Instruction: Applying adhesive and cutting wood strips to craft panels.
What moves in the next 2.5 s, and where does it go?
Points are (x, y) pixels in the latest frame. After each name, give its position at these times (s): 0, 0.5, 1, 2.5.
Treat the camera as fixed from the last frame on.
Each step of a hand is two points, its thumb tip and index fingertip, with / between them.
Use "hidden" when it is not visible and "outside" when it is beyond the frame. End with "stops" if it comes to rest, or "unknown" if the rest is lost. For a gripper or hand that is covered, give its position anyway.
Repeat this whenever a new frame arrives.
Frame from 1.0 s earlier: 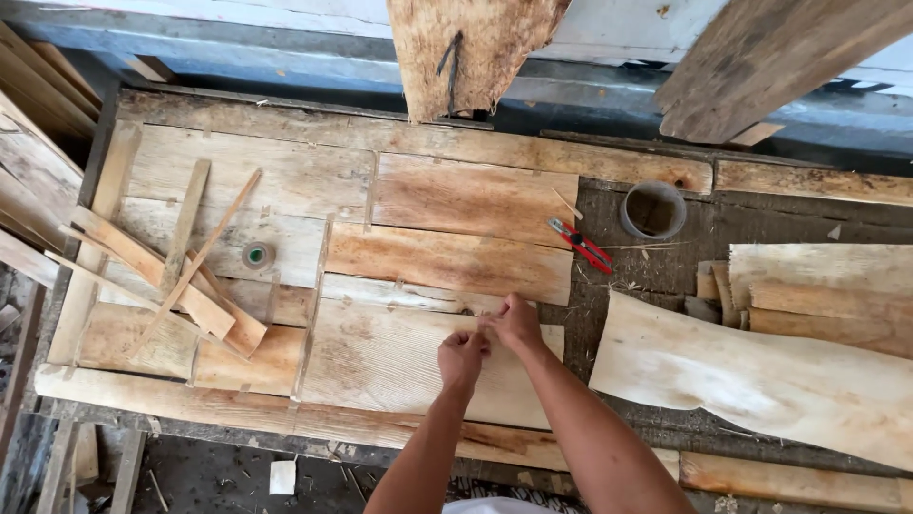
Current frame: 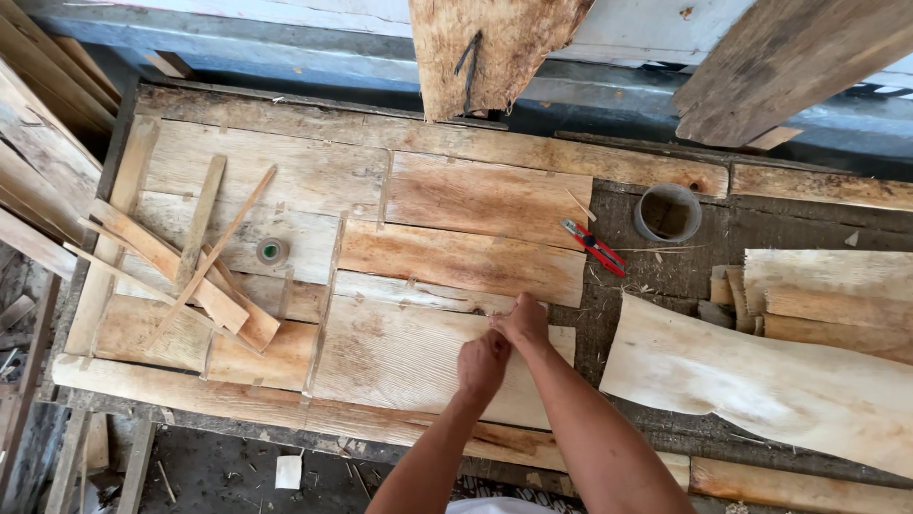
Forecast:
left hand: (506, 338)/(499, 345) (480, 334)/(471, 335) stops

